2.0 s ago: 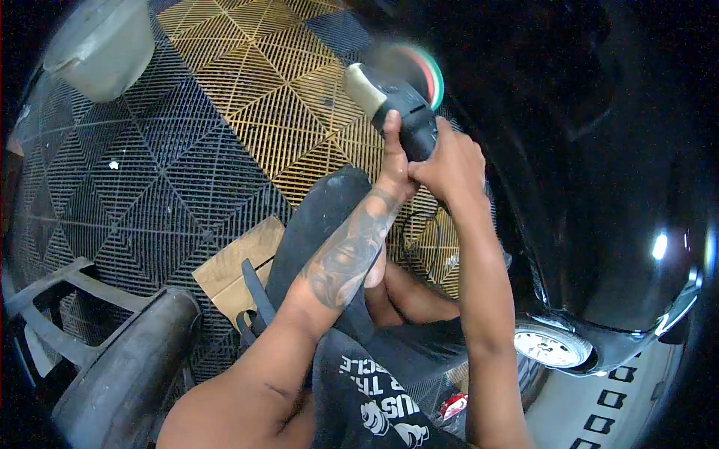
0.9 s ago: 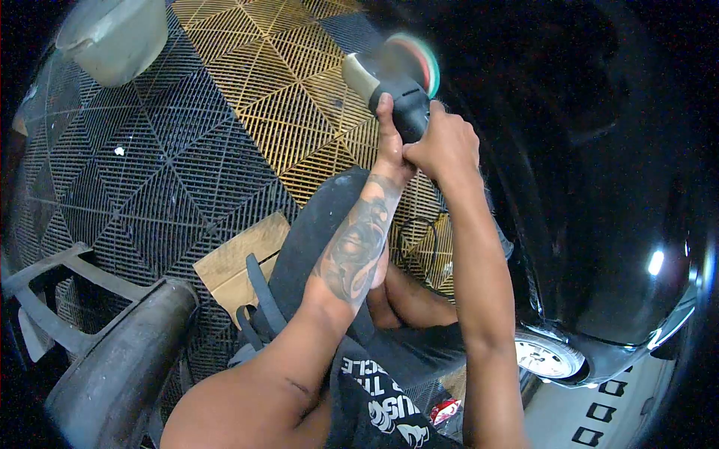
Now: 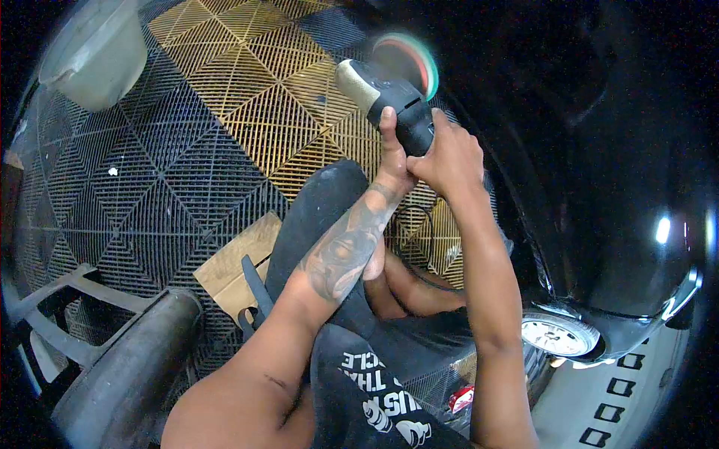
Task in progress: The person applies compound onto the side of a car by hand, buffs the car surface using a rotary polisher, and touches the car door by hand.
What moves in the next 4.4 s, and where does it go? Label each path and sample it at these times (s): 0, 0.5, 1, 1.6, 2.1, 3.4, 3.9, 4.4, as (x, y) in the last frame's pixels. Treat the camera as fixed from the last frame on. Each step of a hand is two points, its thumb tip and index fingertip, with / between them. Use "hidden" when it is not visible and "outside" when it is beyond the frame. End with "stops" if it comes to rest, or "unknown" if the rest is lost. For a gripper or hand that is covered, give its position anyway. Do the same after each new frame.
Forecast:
rotary polisher with green pad: (395, 94) (455, 156) (424, 90) (505, 209) (418, 95) (541, 272) (526, 248) (552, 301)
left hand: (380, 110)/(423, 108) (468, 186)/(479, 181) (456, 134)/(449, 120) (516, 256)/(510, 238) (459, 148)/(449, 133) (498, 280)/(516, 238) (472, 263)/(485, 223) (518, 300)/(534, 273)
right hand: (418, 161)/(439, 117) (465, 218)/(489, 174) (444, 165)/(462, 121) (497, 256)/(513, 229) (438, 164)/(449, 129) (523, 276)/(528, 251) (517, 249)/(513, 230) (548, 297)/(545, 287)

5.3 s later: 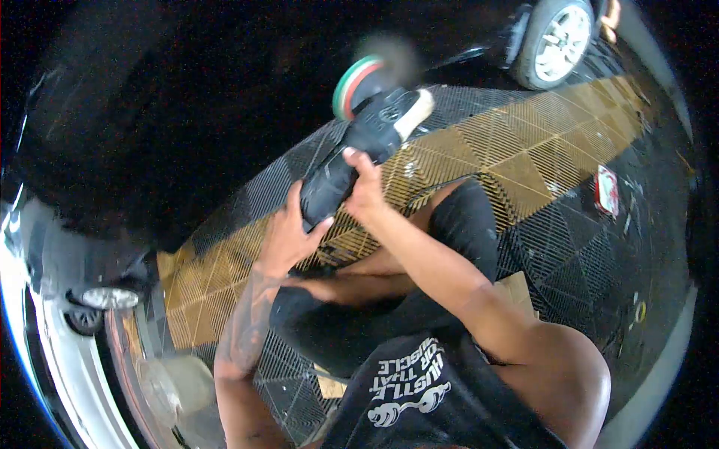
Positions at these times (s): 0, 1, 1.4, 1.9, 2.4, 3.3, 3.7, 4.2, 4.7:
rotary polisher with green pad: (362, 140) (472, 79) (372, 145) (407, 110) (469, 65) (231, 239) (316, 187) (323, 180) (221, 260)
left hand: (329, 219)/(299, 178) (439, 133)/(418, 89) (327, 221)/(306, 170) (366, 191)/(339, 143) (437, 128)/(414, 77) (226, 317)/(204, 284) (269, 265)/(256, 218) (276, 244)/(273, 196) (196, 327)/(180, 294)
right hand: (348, 152)/(349, 144) (470, 81)/(451, 79) (366, 156)/(341, 146) (391, 121)/(376, 123) (463, 62)/(452, 64) (215, 275)/(221, 258) (308, 210)/(287, 194) (330, 189)/(305, 174) (217, 293)/(210, 284)

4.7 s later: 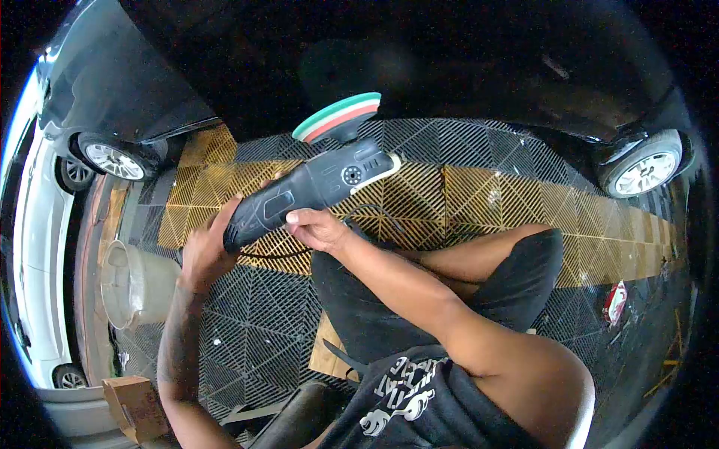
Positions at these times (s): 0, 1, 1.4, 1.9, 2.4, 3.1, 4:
rotary polisher with green pad: (317, 182) (237, 199) (356, 177) (559, 166) (651, 216) (607, 218) (612, 281)
left hand: (235, 242)/(239, 195) (170, 250)/(180, 204) (257, 229)/(279, 171) (489, 183)/(509, 141) (565, 190)/(566, 127) (597, 293)/(596, 232) unknown
right hand: (292, 216)/(285, 201) (222, 206)/(212, 201) (333, 184)/(321, 176) (551, 165)/(540, 154) (627, 230)/(643, 221) (589, 307)/(595, 252) (587, 300)/(596, 304)

